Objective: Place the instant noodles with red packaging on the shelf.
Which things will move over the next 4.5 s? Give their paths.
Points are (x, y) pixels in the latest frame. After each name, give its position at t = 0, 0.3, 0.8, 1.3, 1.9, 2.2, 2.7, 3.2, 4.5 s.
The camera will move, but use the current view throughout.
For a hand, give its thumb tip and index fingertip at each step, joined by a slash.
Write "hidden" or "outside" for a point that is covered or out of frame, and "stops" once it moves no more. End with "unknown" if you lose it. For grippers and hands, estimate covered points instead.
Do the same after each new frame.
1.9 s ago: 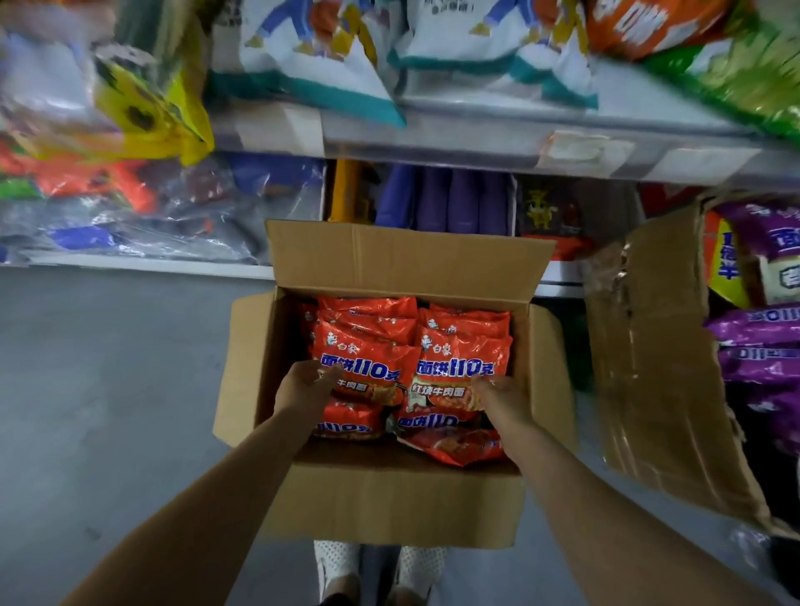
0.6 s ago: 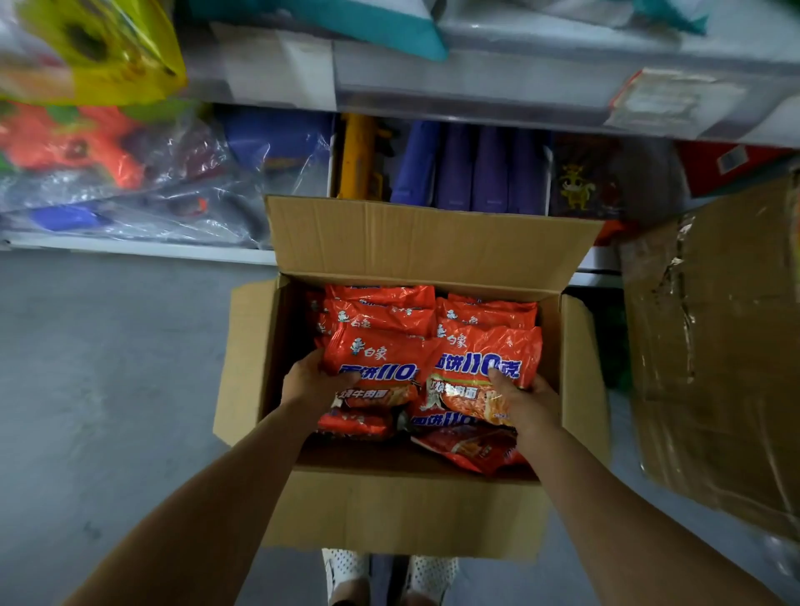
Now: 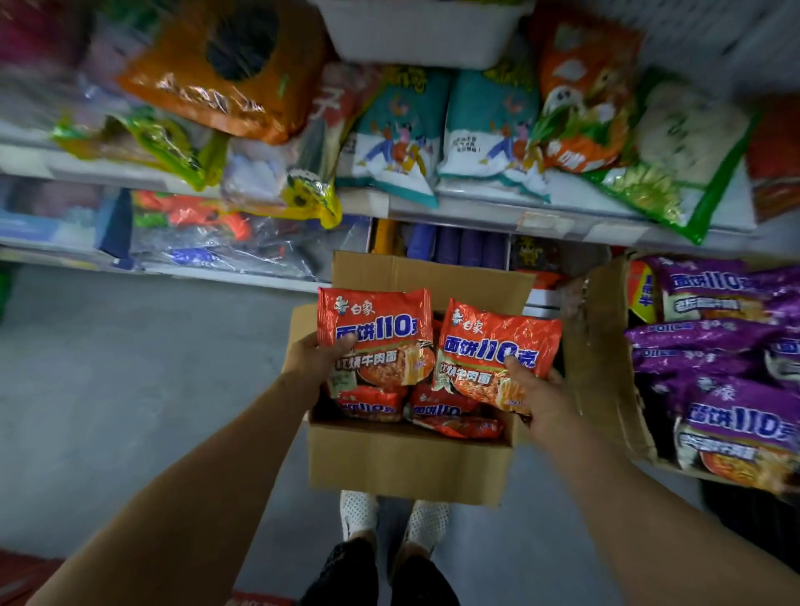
red instant noodle packet: (375, 337) (346, 310) (176, 152) hidden hidden hidden hidden hidden hidden
red instant noodle packet: (495, 356) (533, 335) (633, 190) hidden hidden hidden hidden hidden hidden
left hand: (357, 342)/(350, 341) (316, 317)/(309, 321) (40, 133)/(99, 167) unknown
right hand: (501, 357)/(514, 361) (546, 339)/(561, 340) (717, 199)/(710, 194) unknown

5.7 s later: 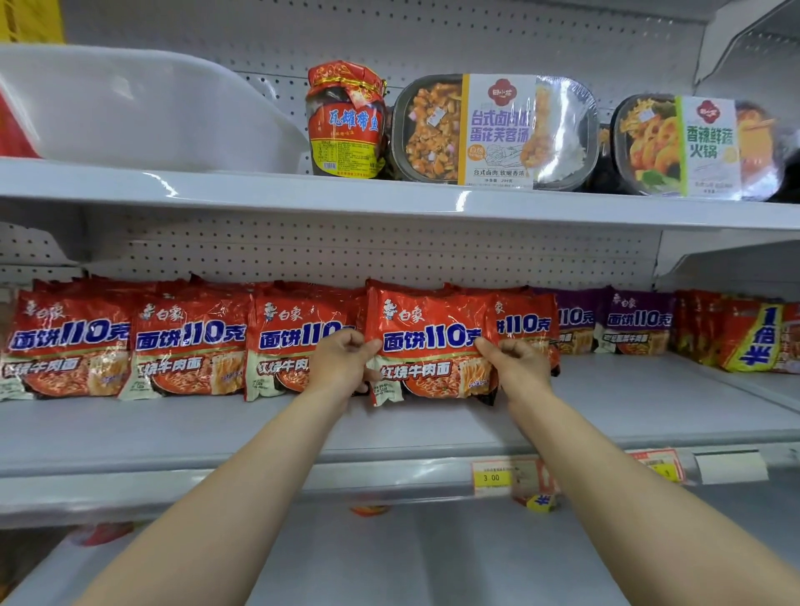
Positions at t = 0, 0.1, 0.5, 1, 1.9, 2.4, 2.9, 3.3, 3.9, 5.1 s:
red instant noodle packet: (430, 345) (429, 346) (424, 341) (419, 340) (420, 332) (425, 334) (443, 377) stops
left hand: (377, 342)/(369, 352) (377, 340)/(369, 349) (375, 334)/(367, 346) (375, 342)/(370, 348) (415, 346)/(391, 334) (432, 337)/(411, 335) (506, 378)/(483, 383) (548, 511)/(528, 515) outside outside
right hand: (475, 340)/(485, 350) (475, 339)/(484, 350) (473, 340)/(481, 345) (457, 344)/(467, 344) (440, 365)/(438, 348) (468, 352)/(469, 340) (560, 384)/(546, 375) (610, 511)/(593, 503) outside outside

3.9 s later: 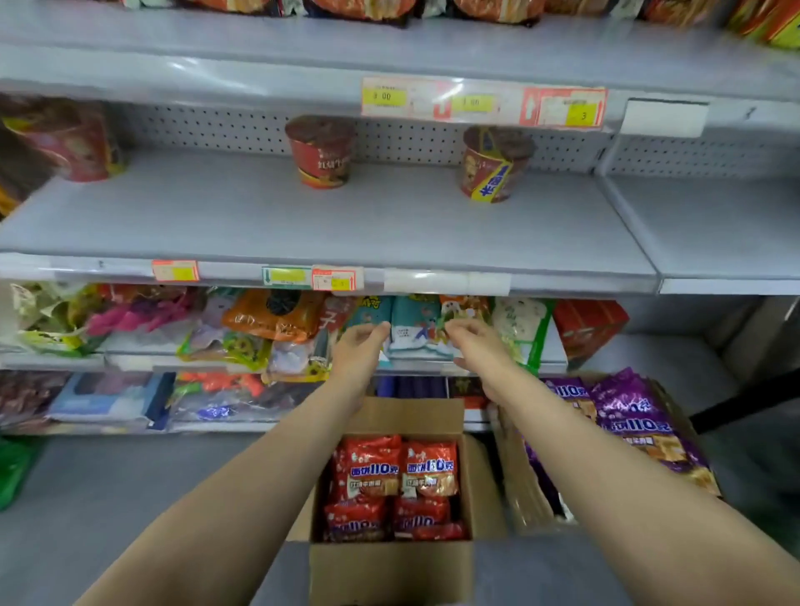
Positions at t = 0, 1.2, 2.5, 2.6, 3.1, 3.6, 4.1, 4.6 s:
red instant noodle packet: (371, 466) (371, 466) (374, 474) (374, 474) (362, 462) (349, 443) (339, 368) (314, 266)
red instant noodle packet: (430, 469) (430, 469) (427, 476) (426, 476) (428, 464) (445, 440) (463, 363) (469, 251)
left hand: (389, 322)/(383, 332) (366, 453)/(356, 457) (369, 475)/(355, 472) (370, 475)/(357, 473) (357, 465)/(349, 465) (336, 446)/(330, 448) (317, 371)/(313, 372) (292, 257)/(289, 263)
right hand: (446, 324)/(441, 327) (435, 465)/(435, 471) (432, 473)/(444, 477) (428, 473)/(438, 476) (431, 460)/(441, 467) (453, 440)/(463, 444) (482, 364)/(488, 364) (502, 251)/(499, 254)

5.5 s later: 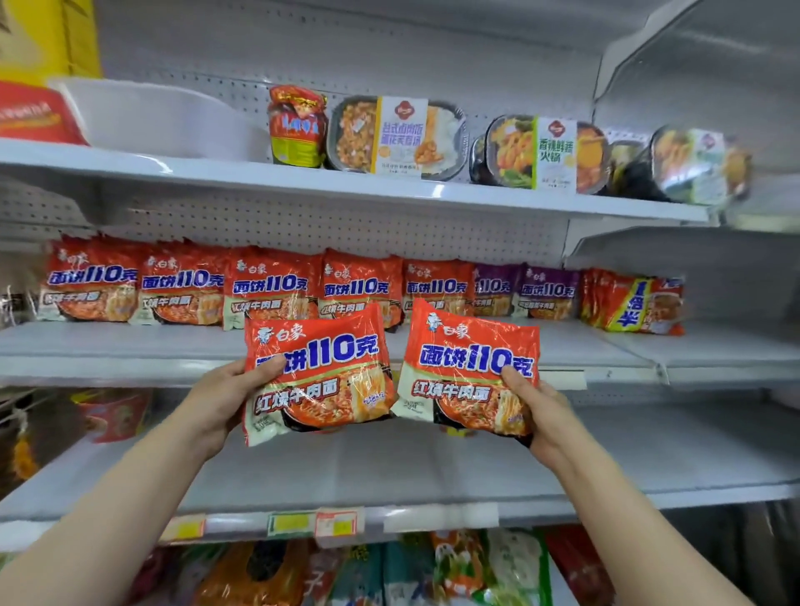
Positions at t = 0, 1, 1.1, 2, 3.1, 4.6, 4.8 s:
red instant noodle packet: (318, 372) (354, 322) (350, 319) (386, 316) (468, 284) (451, 296) (451, 293)
red instant noodle packet: (468, 369) (457, 295) (452, 293) (445, 293) hidden hidden hidden
left hand: (293, 359)/(288, 363) (333, 312)/(323, 323) (328, 310)/(319, 321) (365, 308)/(354, 315) (435, 303)/(428, 298) (435, 309)/(416, 304) (448, 303)/(420, 293)
right hand: (498, 374)/(494, 371) (474, 289)/(478, 297) (466, 286)/(469, 294) (465, 286)/(488, 287) (489, 301)/(489, 298) (468, 309)/(473, 304) (465, 308)/(473, 303)

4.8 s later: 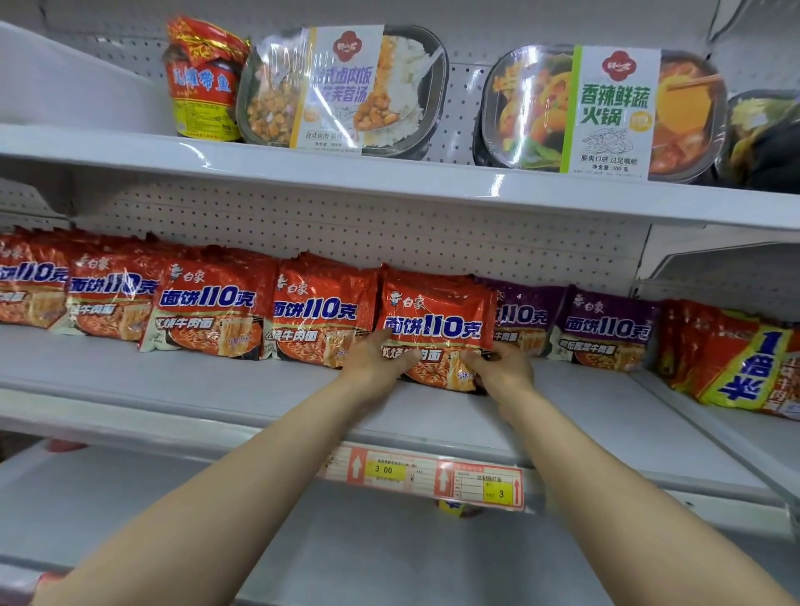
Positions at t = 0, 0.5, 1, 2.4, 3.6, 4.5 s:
red instant noodle packet: (434, 330) (430, 327) (426, 327) (387, 355) stops
left hand: (420, 347)/(391, 325) (425, 350)/(395, 327) (407, 342)/(385, 336) (273, 578)/(271, 599) outside outside
right hand: (458, 351)/(471, 345) (458, 349)/(466, 340) (467, 350)/(473, 355) outside outside outside

